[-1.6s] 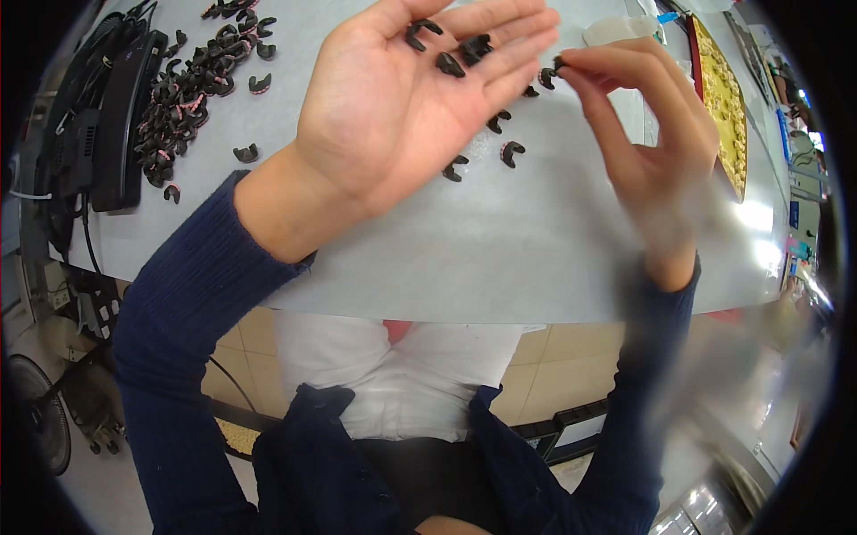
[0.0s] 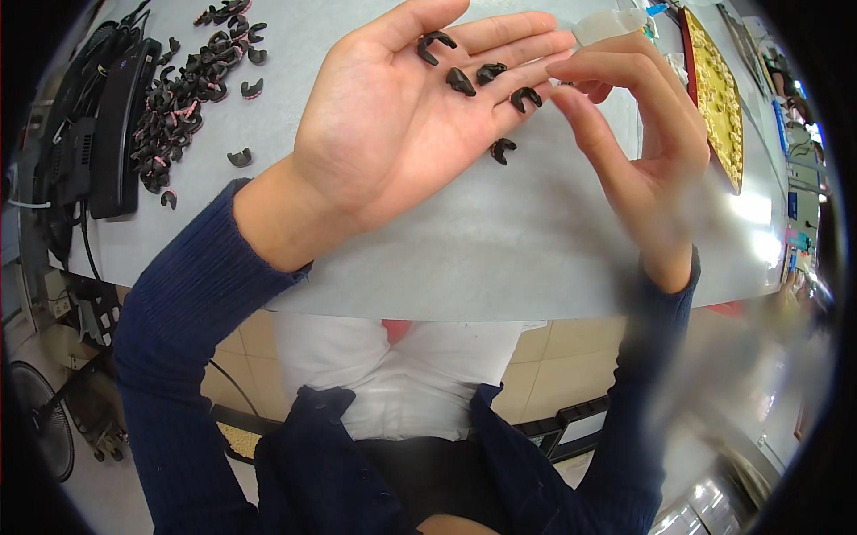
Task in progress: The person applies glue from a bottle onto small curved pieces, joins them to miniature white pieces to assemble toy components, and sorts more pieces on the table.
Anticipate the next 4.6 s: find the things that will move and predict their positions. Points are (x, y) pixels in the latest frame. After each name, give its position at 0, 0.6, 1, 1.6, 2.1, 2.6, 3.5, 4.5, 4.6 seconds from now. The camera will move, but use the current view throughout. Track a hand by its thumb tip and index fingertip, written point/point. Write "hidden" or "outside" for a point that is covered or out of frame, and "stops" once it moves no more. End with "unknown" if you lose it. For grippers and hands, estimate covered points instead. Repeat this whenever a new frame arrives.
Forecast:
small black curved piece: (526, 98) (562, 119) (553, 137) stops
small black curved piece: (490, 72) (461, 41) (485, 64) (519, 99) (579, 65) (580, 67) stops
small black curved piece: (461, 82) (433, 53) (456, 74) (490, 127) (487, 122) (484, 118) (602, 116) stops
small black curved piece: (434, 45) (403, 22) (430, 38) (458, 63) (451, 58) (445, 53) (436, 37) hidden hidden
left hand: outside/(549, 36) outside outside/(556, 23) outside/(553, 33) unknown
right hand: (565, 94)/(563, 64) (573, 143)/(574, 108) (551, 114)/(557, 61) (533, 125)/(531, 79) (582, 70)/(583, 48) (493, 141)/(498, 93) (604, 83)/(615, 63) (609, 98)/(623, 96) (610, 94)/(625, 93)

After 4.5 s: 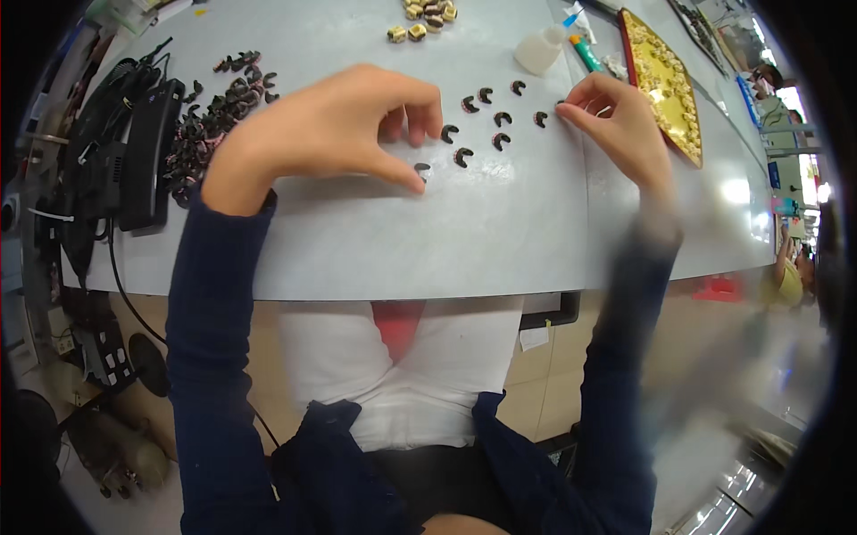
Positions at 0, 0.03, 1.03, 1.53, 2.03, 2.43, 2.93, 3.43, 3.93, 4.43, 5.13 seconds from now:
glue bottle with blue nozzle: (540, 51) (540, 51) (540, 51) (540, 51) (540, 51) (540, 51) (540, 51) (540, 51) (540, 51) (554, 36) (577, 83)
left hand: (419, 189)/(418, 139) (423, 189)/(421, 139) (344, 44)/outside (355, 38)/(390, 3) (404, 59)/(423, 43) outside/(689, 512) unknown
right hand: (561, 109)/(574, 105) (561, 105)/(575, 102) (665, 116)/(661, 121) (670, 123)/(656, 122) (669, 126)/(648, 119) (667, 112)/(655, 96) (626, 50)/(625, 35) (597, 70)/(650, 30) (512, 64)/(565, 19) (537, 52)/(545, 32) (611, 55)/(577, 53)

